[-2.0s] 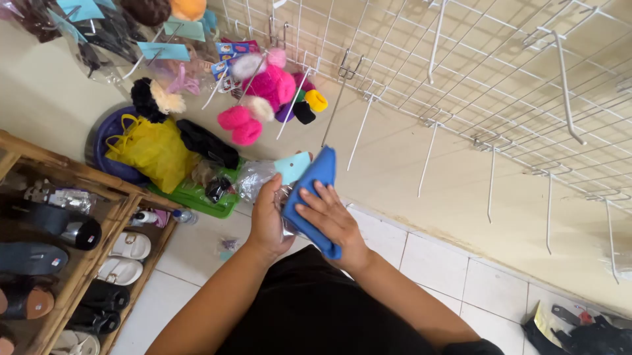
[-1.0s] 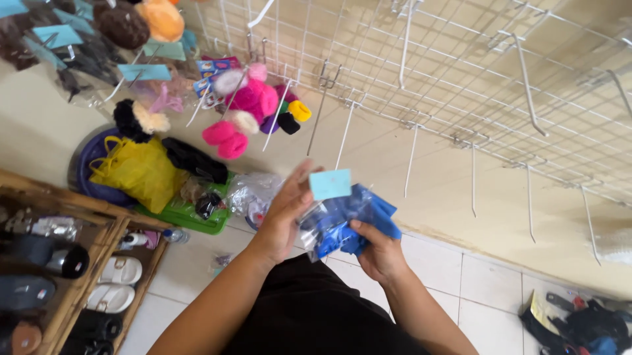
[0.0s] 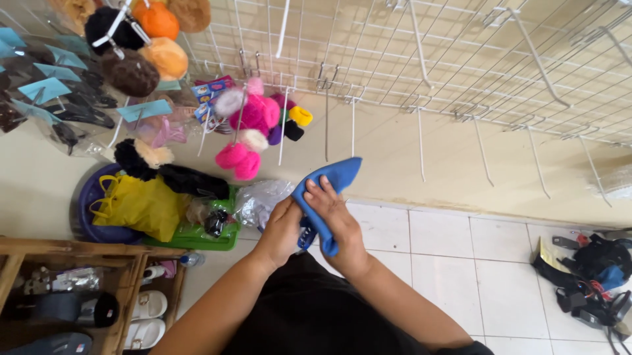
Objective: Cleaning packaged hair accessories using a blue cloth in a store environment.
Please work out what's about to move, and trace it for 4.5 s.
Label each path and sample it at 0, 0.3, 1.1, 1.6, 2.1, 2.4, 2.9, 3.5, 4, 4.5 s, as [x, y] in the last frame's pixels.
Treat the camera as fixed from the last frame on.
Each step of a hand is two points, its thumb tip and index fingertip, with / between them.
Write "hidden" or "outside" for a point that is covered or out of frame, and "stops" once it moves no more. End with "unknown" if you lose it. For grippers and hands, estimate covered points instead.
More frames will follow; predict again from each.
blue cloth: [322, 195] [348, 182] [351, 200] [463, 200] [489, 191] [483, 189] [454, 177] [413, 105] outside outside
packet of blue hair clips: [306, 227] [303, 214] [341, 194] [397, 187] [424, 182] [421, 180] [390, 166] [335, 109] outside outside
left hand: [302, 197]/[319, 197] [285, 190]/[309, 188] [331, 175]/[352, 177] [391, 158]/[410, 163] [434, 148]/[444, 163] [428, 150]/[442, 160] [394, 146]/[400, 144] [328, 69]/[338, 68] outside outside
right hand: [330, 210]/[312, 190] [336, 188]/[332, 166] [338, 228]/[335, 211] [461, 198]/[455, 189] [467, 177]/[460, 162] [455, 177]/[453, 170] [421, 169]/[423, 154] [381, 86]/[380, 82] outside outside

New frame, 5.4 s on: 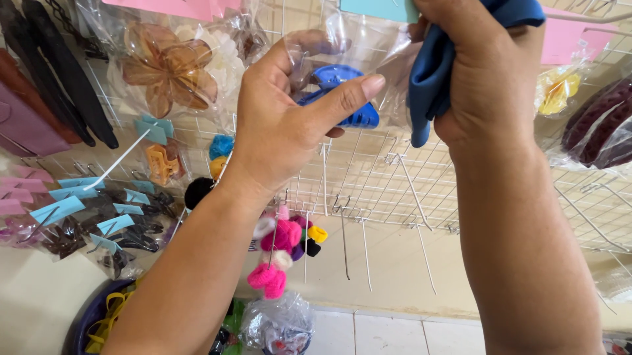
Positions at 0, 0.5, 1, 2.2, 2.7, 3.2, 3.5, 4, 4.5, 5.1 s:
blue cloth: [444, 54] [395, 66] [362, 67] [347, 264] outside outside outside outside outside hidden
packet of blue hair clips: [360, 67] [343, 54] [329, 44] hidden hidden hidden hidden hidden hidden hidden
left hand: [371, 86]/[344, 49] [349, 71]/[326, 51] [333, 51]/[305, 46] [346, 303]/[318, 257] outside outside outside outside outside unknown
right hand: outside [386, 10]/[385, 24] [361, 8]/[370, 21] [354, 223]/[337, 192] outside outside outside outside outside unknown

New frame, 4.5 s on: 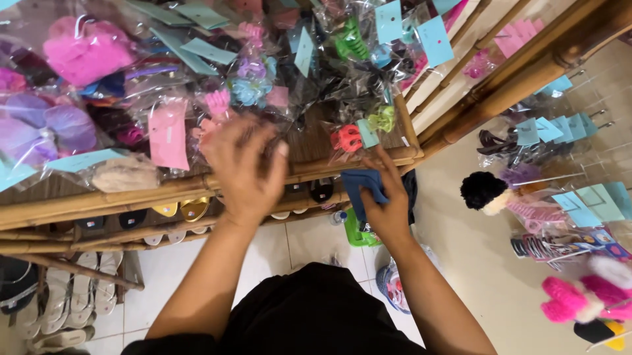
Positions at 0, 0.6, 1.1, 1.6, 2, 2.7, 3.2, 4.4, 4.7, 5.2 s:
blue cloth: [362, 189] [268, 92] [256, 88] [295, 67] [378, 75] [450, 244] [535, 309] outside outside outside
packet of black and pink hair clips: hidden hidden hidden hidden [325, 64] [396, 215] [447, 263] outside outside outside
left hand: [282, 146]/[269, 128] [188, 86]/[134, 51] [230, 91]/[172, 23] [229, 89]/[174, 18] [227, 79]/[159, 15] [378, 208]/[395, 176] [446, 244]/[458, 253] outside outside outside
right hand: [366, 190]/[364, 162] [267, 81]/[239, 29] [239, 69]/[224, 40] [291, 38]/[288, 18] [377, 53]/[362, 19] [451, 231]/[433, 205] [550, 309]/[553, 285] outside outside outside

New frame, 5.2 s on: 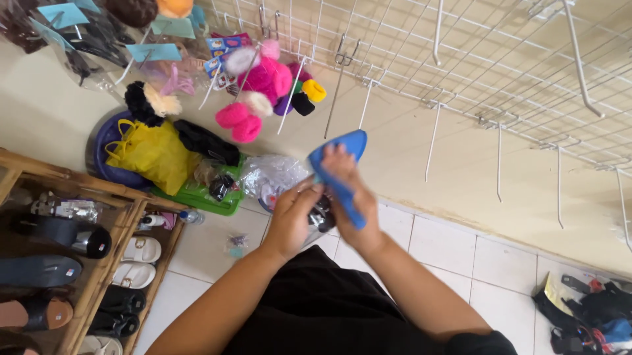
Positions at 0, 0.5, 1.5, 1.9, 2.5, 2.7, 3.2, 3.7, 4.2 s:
blue cloth: [339, 170] [314, 197] [299, 144] [292, 161] [234, 164] [282, 144] [221, 161] [228, 151] [237, 177]
packet of black and pink hair clips: [319, 209] [297, 177] [260, 177] [249, 170] [226, 163] [235, 165] [228, 183] [226, 178] [217, 165]
left hand: [314, 188]/[328, 180] [281, 162]/[305, 160] [233, 153]/[265, 150] [222, 144]/[238, 136] [205, 147]/[246, 145] [206, 150]/[243, 148] [212, 153]/[245, 156] [207, 146]/[246, 150] [189, 138]/[228, 133]
right hand: [322, 194]/[320, 171] [307, 222]/[292, 204] [292, 151]/[290, 130] [268, 174]/[274, 154] [234, 165]/[220, 142] [274, 144]/[278, 127] [231, 162]/[221, 130] [217, 170]/[204, 138] [231, 201]/[214, 174]

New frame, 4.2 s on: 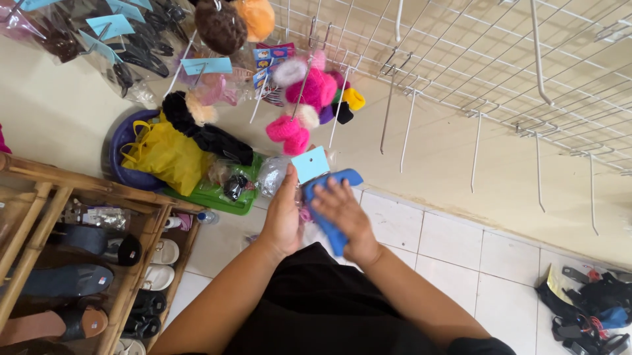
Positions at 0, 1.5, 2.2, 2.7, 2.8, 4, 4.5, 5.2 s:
blue cloth: [331, 205] [333, 181] [330, 199] [411, 184] [394, 220] [424, 221] [401, 187] [416, 189]
packet of black and pink hair clips: [310, 192] [318, 207] [316, 195] [346, 199] [348, 198] [404, 203] [375, 217] [365, 215]
left hand: [287, 167]/[317, 158] [300, 176]/[324, 178] [304, 179]/[322, 164] [317, 172]/[340, 149] [319, 172]/[341, 149] [396, 204]/[405, 191] [372, 193]/[386, 189] [357, 189]/[381, 195]
right hand: [322, 228]/[310, 203] [327, 200]/[319, 170] [325, 215]/[314, 185] [414, 178]/[416, 155] [388, 216]/[388, 194] [410, 251]/[404, 228] [388, 203]/[385, 182] [418, 184]/[412, 174]

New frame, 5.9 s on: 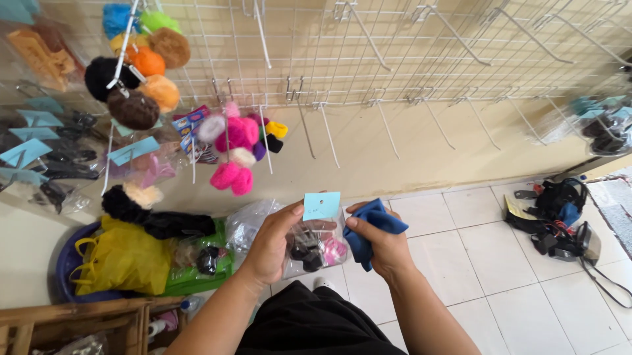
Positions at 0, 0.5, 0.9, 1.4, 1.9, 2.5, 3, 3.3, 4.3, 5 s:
blue cloth: [369, 229] [466, 200] [609, 155] outside outside outside outside outside outside [436, 168]
packet of black and pink hair clips: [317, 237] [401, 199] [557, 146] outside outside outside outside outside outside hidden
left hand: [298, 207]/[326, 203] [391, 166]/[412, 170] [579, 103]/[591, 105] outside outside outside outside outside outside [376, 197]/[377, 180]
right hand: [349, 222]/[351, 213] [436, 194]/[439, 171] [580, 138]/[580, 134] outside outside outside outside outside outside [436, 156]/[408, 148]

